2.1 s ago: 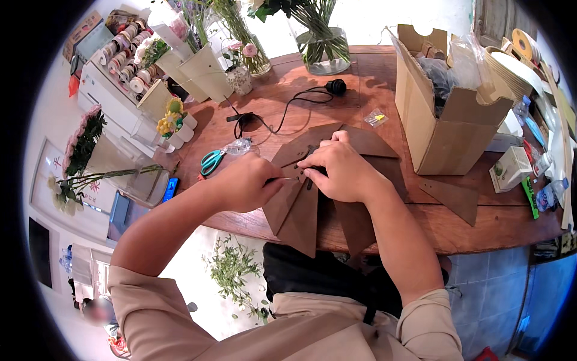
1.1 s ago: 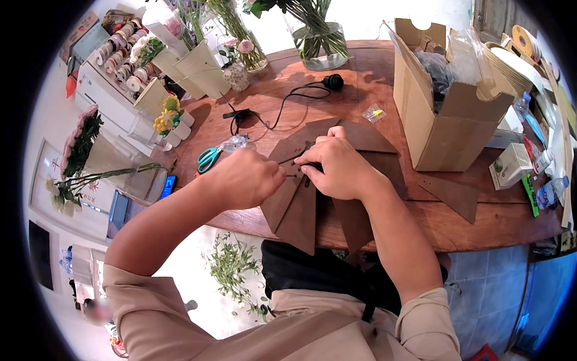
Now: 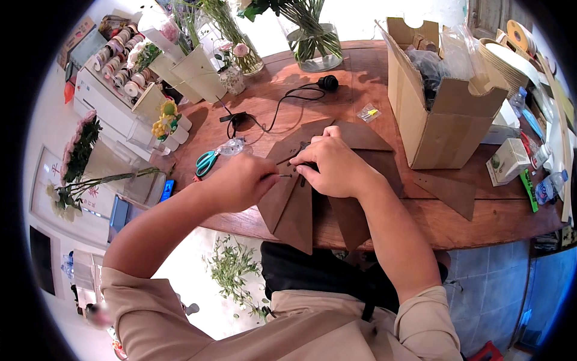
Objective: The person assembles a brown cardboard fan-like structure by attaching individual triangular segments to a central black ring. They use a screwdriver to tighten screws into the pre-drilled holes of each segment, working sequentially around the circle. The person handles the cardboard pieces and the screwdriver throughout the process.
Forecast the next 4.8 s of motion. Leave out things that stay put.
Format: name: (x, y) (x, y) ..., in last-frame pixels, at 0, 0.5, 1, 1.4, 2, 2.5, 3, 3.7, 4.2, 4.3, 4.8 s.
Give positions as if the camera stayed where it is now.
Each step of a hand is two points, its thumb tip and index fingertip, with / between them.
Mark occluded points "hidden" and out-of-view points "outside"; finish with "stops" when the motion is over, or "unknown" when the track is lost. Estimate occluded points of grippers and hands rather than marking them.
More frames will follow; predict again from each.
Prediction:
black-handled screwdriver: (270, 176) (273, 180) (286, 178) (280, 175) (271, 170) (233, 191) (236, 186) (224, 193) stops
brown fan-like cardboard assembly with black ring: (326, 182) (327, 183) (326, 182) (327, 183) (323, 178) (314, 169) (308, 168) (308, 168) (308, 168) (310, 165) (314, 166)
brown triangular cardboard segment: (453, 193) (453, 193) (453, 193) (453, 193) (453, 193) (453, 193) (453, 193) (459, 199) (305, 199) (299, 189) (304, 188)
left hand: (273, 180)/(266, 183) (274, 182)/(272, 183) (272, 184)/(267, 183) (274, 185)/(269, 189) (263, 181)/(261, 176) (238, 191)/(237, 186) (240, 185)/(236, 176) (225, 195)/(222, 188) (302, 238)/(272, 197) (296, 228)/(271, 190) (300, 221)/(279, 188)
right hand: (302, 169)/(297, 167) (300, 171)/(296, 169) (302, 171)/(297, 170) (302, 171)/(296, 169) (302, 167)/(297, 162) (289, 147)/(297, 149) (441, 195)/(450, 175) (449, 215)/(461, 193) (291, 185)/(305, 163) (306, 150)/(314, 130) (307, 151)/(301, 132)

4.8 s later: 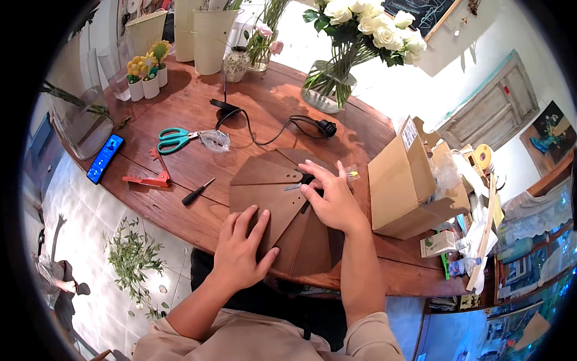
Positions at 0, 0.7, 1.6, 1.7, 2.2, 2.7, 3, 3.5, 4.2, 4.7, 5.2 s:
brown triangular cardboard segment: (275, 217) (276, 216) (258, 214) (258, 215) (257, 220) (266, 228) (278, 217) (277, 220) (274, 219) (271, 217) (270, 215)
left hand: (274, 251)/(267, 214) (274, 249)/(266, 212) (220, 141)/(223, 137) (222, 140)/(223, 138) (221, 136)/(218, 134) (268, 204)/(267, 201) (273, 216)/(271, 211) (283, 208)/(282, 203) (287, 205)/(287, 201) stops
right hand: (304, 188)/(303, 167) (302, 194)/(301, 175) (297, 192)/(297, 175) (297, 191)/(297, 174) (303, 193)/(298, 180) (299, 208)/(295, 195) (297, 217)/(293, 197) (297, 215)/(295, 195) (295, 211)/(293, 194) (296, 209)/(298, 206) (296, 205)/(300, 205)

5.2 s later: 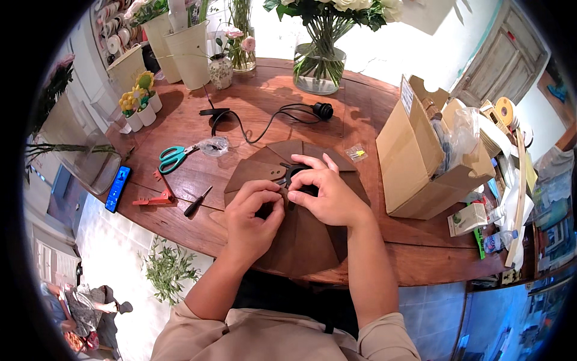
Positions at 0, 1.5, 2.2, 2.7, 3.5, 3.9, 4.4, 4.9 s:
black-handled screwdriver: (197, 203) (197, 203) hidden hidden hidden hidden (189, 201) (243, 203)
brown fan-like cardboard assembly with black ring: (296, 200) (311, 210) (313, 207) (311, 206) (310, 206) (309, 209) (300, 207) (292, 205)
brown triangular cardboard segment: (272, 213) (265, 199) hidden hidden hidden (250, 213) (253, 222) (258, 228)
left hand: (279, 201)/(279, 196) (265, 207)/(266, 192) (256, 195)/(257, 181) (258, 198)/(259, 184) (254, 200)/(257, 189) (250, 203)/(251, 186) (187, 203)/(182, 199) (244, 205)/(243, 200)
right hand: (291, 199)/(295, 198) (284, 184)/(278, 178) (280, 187)/(277, 173) (278, 188)/(276, 174) (275, 191)/(274, 180) (278, 189)/(274, 191) (282, 193)/(279, 193) (291, 195)/(288, 190)

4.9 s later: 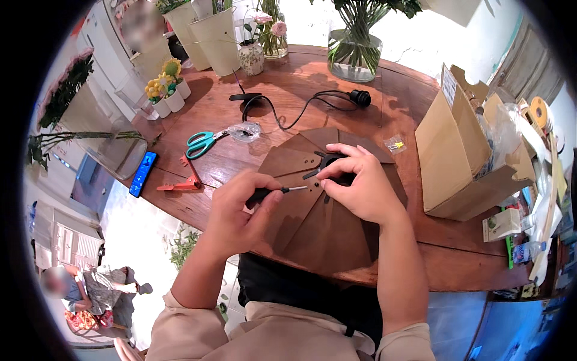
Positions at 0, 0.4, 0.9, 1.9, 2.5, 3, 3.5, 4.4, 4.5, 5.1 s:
black-handled screwdriver: (273, 192) (283, 187) (315, 183) (316, 185) (309, 182) (310, 184) (310, 186) (226, 170) stops
left hand: (274, 194)/(274, 189) (291, 191)/(288, 185) (300, 192)/(307, 183) (296, 190)/(305, 179) (300, 187)/(302, 169) (292, 194)/(292, 180) (305, 195)/(307, 176) (251, 132)/(250, 129) (253, 132)/(252, 131) (244, 132)/(245, 132)
right hand: (326, 186)/(323, 180) (327, 187)/(323, 182) (325, 185)/(321, 179) (322, 183)/(319, 179) (327, 184)/(327, 174) (327, 183)/(332, 169) (327, 184)/(332, 169) (420, 129)/(412, 134) (420, 130)/(411, 135) (402, 133)/(396, 137)

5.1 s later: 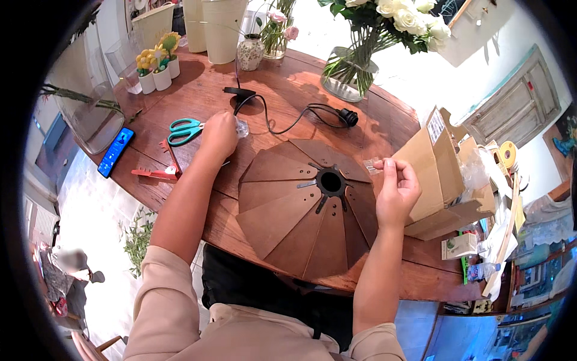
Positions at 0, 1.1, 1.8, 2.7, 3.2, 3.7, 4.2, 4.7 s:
black-handled screwdriver: (225, 163) (225, 163) (225, 163) (237, 184) (243, 195) (274, 195) (291, 197) (287, 195)
brown triangular cardboard segment: (271, 223) (273, 242) (267, 232) (262, 219) (261, 220) (265, 219) (263, 221) (260, 218)
left hand: (229, 127)/(229, 127) (297, 208)/(297, 203) (291, 209)/(299, 202) (235, 188)/(237, 168) (246, 196)/(246, 191) (275, 198)/(276, 190) (286, 195)/(289, 191) (295, 197)/(297, 188)
right hand: (390, 160)/(384, 162) (332, 201)/(333, 182) (321, 201)/(328, 194) (306, 201)/(324, 193) (305, 196)/(323, 192) (303, 196)/(320, 191) (305, 196)/(319, 191) (303, 192)/(315, 186)

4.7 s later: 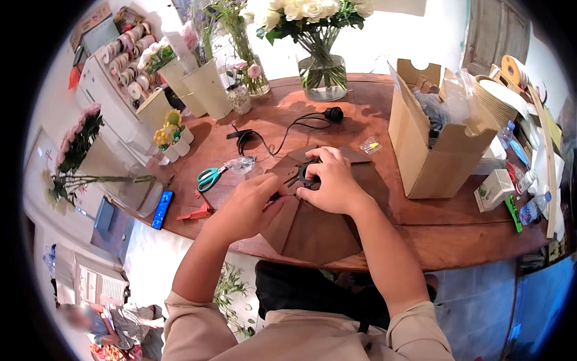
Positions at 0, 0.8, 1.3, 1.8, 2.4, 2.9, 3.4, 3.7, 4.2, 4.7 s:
black-handled screwdriver: (275, 197) hidden hidden (279, 186) (289, 193) stops
left hand: (281, 196)/(280, 189) (279, 192)/(275, 184) (283, 196)/(281, 185) (283, 192)/(275, 193) (283, 193)/(275, 199) (281, 198)/(272, 205) (270, 210)/(264, 206) (281, 201)/(279, 210) (281, 201)/(274, 206) (278, 202)/(271, 202)
right hand: (301, 192)/(312, 184) (295, 198)/(288, 185) (293, 198)/(290, 192) (297, 188)/(298, 178) (304, 184)/(310, 186) (301, 185)/(308, 186) stops

